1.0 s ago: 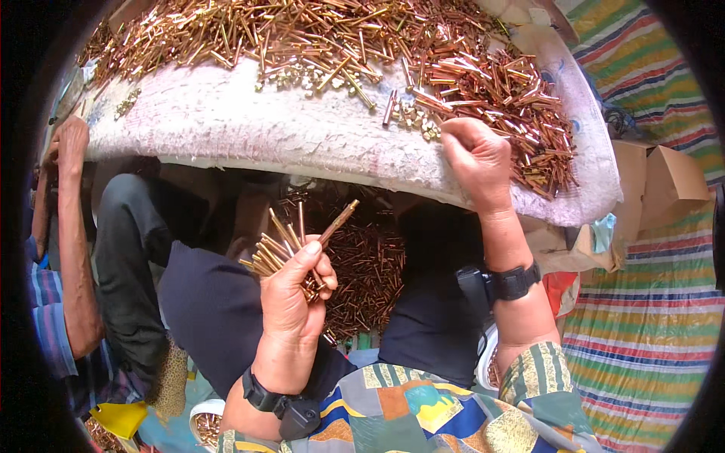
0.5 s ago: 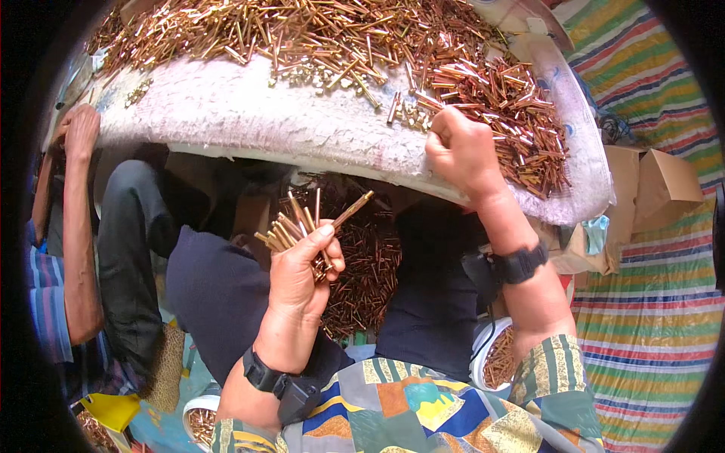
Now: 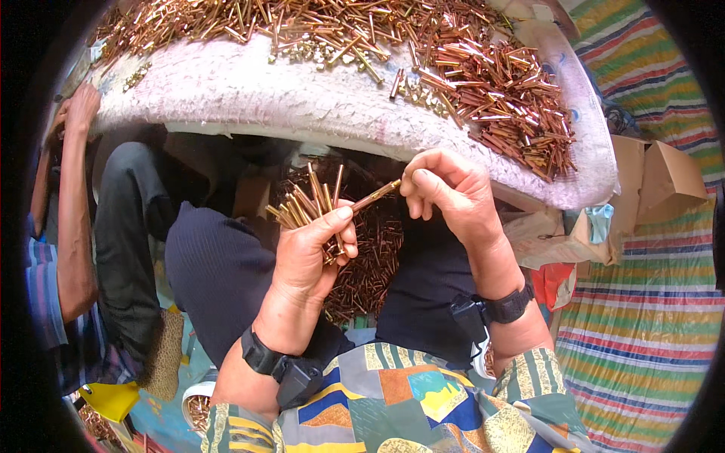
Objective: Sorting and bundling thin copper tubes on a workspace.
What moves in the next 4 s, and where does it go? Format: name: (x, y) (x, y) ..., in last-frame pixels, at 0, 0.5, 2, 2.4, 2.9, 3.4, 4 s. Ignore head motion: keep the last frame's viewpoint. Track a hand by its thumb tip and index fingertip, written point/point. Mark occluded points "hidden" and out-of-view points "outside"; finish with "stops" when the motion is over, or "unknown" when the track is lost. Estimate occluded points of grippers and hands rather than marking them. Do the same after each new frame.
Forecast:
bundle of thin copper tubes: (310, 211) (314, 217) (324, 223) (348, 230) (320, 220) (296, 212) (303, 211)
copper tube with brass tip: (376, 195) (380, 205) (388, 229) (379, 226) hidden hidden hidden
thin copper rod: hidden hidden hidden hidden (375, 204) (360, 180) (369, 183)
short copper tube: (397, 84) (397, 84) (397, 84) (397, 84) (397, 84) (392, 74) (419, 136)
left hand: (343, 208)/(348, 206) (349, 215)/(354, 211) (361, 232)/(360, 225) (384, 245)/(385, 233) (351, 212)/(364, 220) (328, 200)/(337, 204) (339, 200)/(346, 202)
right hand: (414, 178)/(406, 176) (414, 193)/(406, 173) (410, 209)/(422, 235) (390, 212)/(384, 211) (394, 180)/(390, 187) (390, 89)/(405, 74) (411, 154)/(403, 144)

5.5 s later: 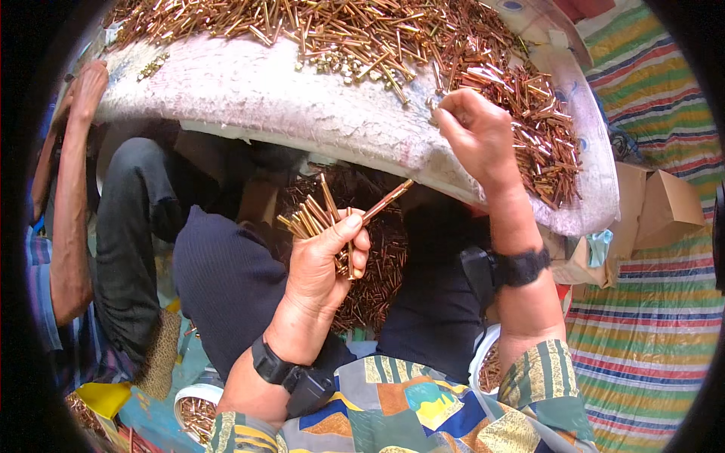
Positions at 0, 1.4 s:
right hand: (443, 118)/(445, 116) (446, 227)/(452, 231)

